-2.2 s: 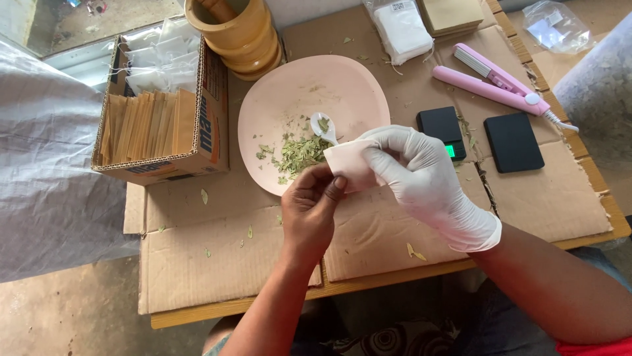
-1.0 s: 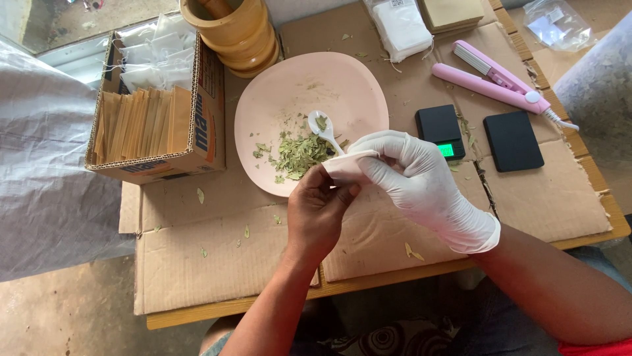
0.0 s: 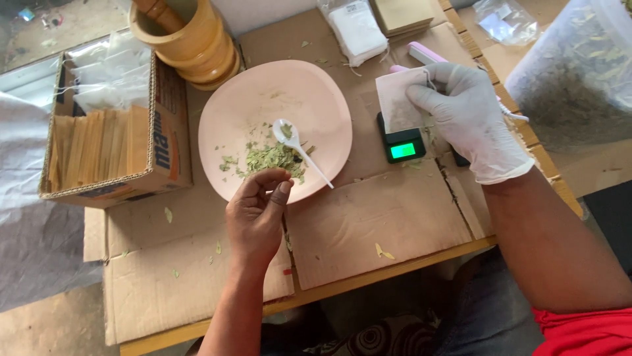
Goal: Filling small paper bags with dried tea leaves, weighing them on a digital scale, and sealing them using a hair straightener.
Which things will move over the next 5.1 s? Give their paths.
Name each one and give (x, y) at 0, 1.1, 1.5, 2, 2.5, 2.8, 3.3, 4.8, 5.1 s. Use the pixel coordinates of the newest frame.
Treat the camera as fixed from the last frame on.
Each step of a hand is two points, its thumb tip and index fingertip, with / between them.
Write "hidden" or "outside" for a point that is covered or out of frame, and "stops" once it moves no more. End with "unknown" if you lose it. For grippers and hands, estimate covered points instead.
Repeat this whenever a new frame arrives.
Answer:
small white paper tea bag: (402, 101) (398, 115) (399, 116) (399, 117) (399, 117) (399, 117) (399, 117) (397, 115) (388, 108)
right hand: (411, 89)/(402, 91) (414, 108)/(398, 99) (410, 106)/(406, 100) (424, 89)/(413, 87) (427, 82)/(416, 88) (426, 81)/(416, 84) (428, 83)/(405, 76) (408, 92)/(395, 69) (396, 98)/(387, 75)

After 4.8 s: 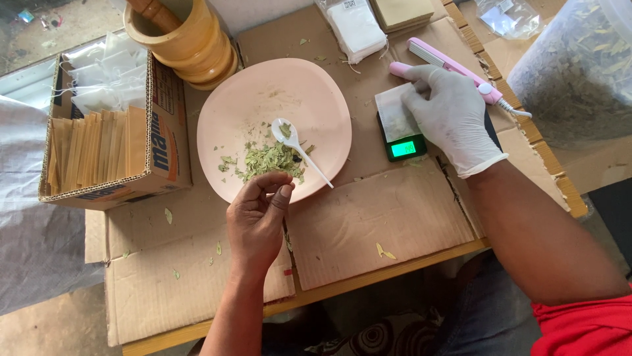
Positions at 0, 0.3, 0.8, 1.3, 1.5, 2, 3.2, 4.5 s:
small white paper tea bag: (398, 113) (388, 106) (298, 175) (275, 177) (274, 178) (287, 182) (287, 176) (242, 157)
left hand: (289, 188)/(287, 178) (289, 186)/(288, 173) (309, 185)/(282, 155) (264, 175)/(263, 179) (265, 179)/(263, 185) (297, 193)/(274, 168) (298, 195)/(271, 164) (228, 173)/(236, 146)
right hand: (409, 89)/(396, 66) (396, 95)/(387, 72) (307, 166)/(305, 154) (309, 171)/(302, 150) (301, 175)/(291, 153) (298, 179)/(288, 163) (299, 169)/(298, 170) (313, 158)/(301, 148)

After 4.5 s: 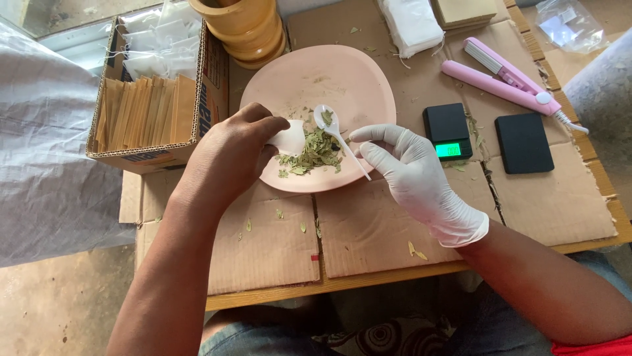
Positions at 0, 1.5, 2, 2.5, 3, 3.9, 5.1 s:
small white paper tea bag: (287, 137) (289, 135) (291, 133) (289, 137) (291, 136) (343, 151) (352, 161)
left hand: (272, 151)/(284, 126) (274, 145)/(280, 133) (275, 143)/(285, 129) (273, 144)/(280, 136) (274, 144)/(283, 132) (339, 170)/(311, 128) (336, 169)/(344, 156)
right hand: (361, 146)/(350, 135) (363, 145)/(352, 134) (366, 145)/(354, 134) (366, 144)/(356, 133) (367, 144)/(356, 132) (358, 157)/(355, 149) (366, 145)/(360, 153)

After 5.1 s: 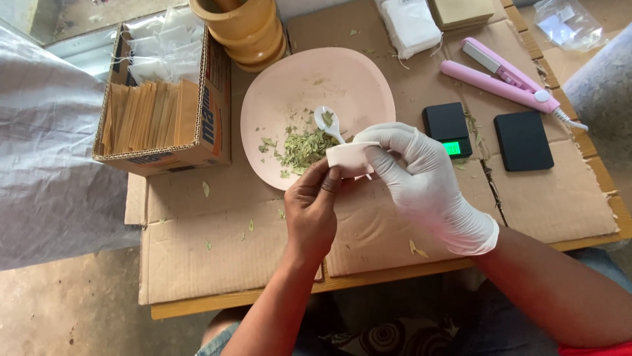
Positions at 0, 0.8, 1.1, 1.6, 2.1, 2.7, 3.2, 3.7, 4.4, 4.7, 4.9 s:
small white paper tea bag: (352, 160) (365, 163) (431, 103) (454, 98) (453, 110) stops
left hand: (336, 168)/(345, 155) (374, 186)/(359, 167) (346, 177)/(339, 157) (334, 172)/(332, 158) stops
right hand: (365, 144)/(359, 152) (376, 142)/(371, 143) (451, 84)/(448, 67) (470, 79)/(458, 75) (472, 93)/(458, 95) (474, 92)/(454, 64) (489, 79)/(473, 74) (492, 73)/(488, 51) (491, 73)/(487, 53) (495, 73)/(486, 40) (492, 75)/(479, 42)

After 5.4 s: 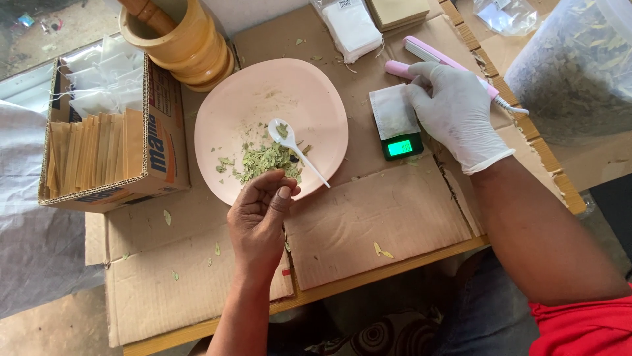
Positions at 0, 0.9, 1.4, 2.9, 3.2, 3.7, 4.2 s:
small white paper tea bag: (394, 112) (383, 113) (320, 179) (386, 109) (394, 108) stops
left hand: (284, 189)/(283, 175) (282, 188)/(282, 174) (308, 202)/(300, 189) (312, 209)/(312, 202) stops
right hand: (417, 88)/(397, 79) (397, 93)/(383, 69) (332, 174)/(321, 157) (403, 96)/(391, 97) (406, 94)/(396, 94) (409, 96)/(396, 96) (422, 93)/(403, 86)

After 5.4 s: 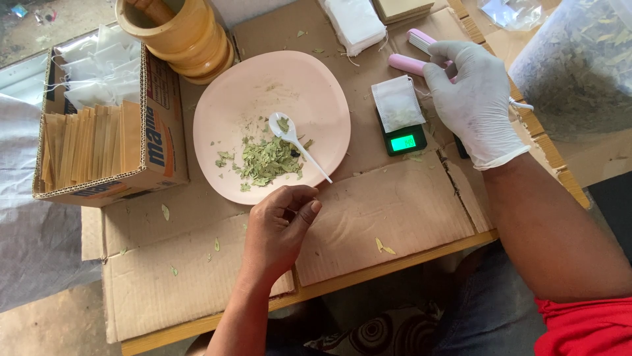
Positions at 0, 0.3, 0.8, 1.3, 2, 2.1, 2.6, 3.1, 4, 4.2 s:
small white paper tea bag: (397, 104) (397, 104) (392, 105) (317, 133) (271, 166) (266, 167) (237, 166) (248, 160) stops
left hand: (316, 205)/(317, 198) (317, 205)/(316, 197) (315, 205)/(315, 199) (308, 181)/(282, 146) (265, 164)/(256, 159) (254, 161)/(249, 162) (228, 158)/(230, 162) (253, 160)/(237, 155) (238, 155)/(241, 156) (237, 155)/(241, 155)
right hand: (431, 67)/(426, 51) (426, 79)/(401, 69) (411, 86)/(393, 60) (331, 127)/(325, 100) (300, 162)/(286, 137) (298, 161)/(287, 136) (247, 155)/(230, 135) (259, 152)/(250, 140) (251, 156)/(245, 145) (251, 158)/(249, 149)

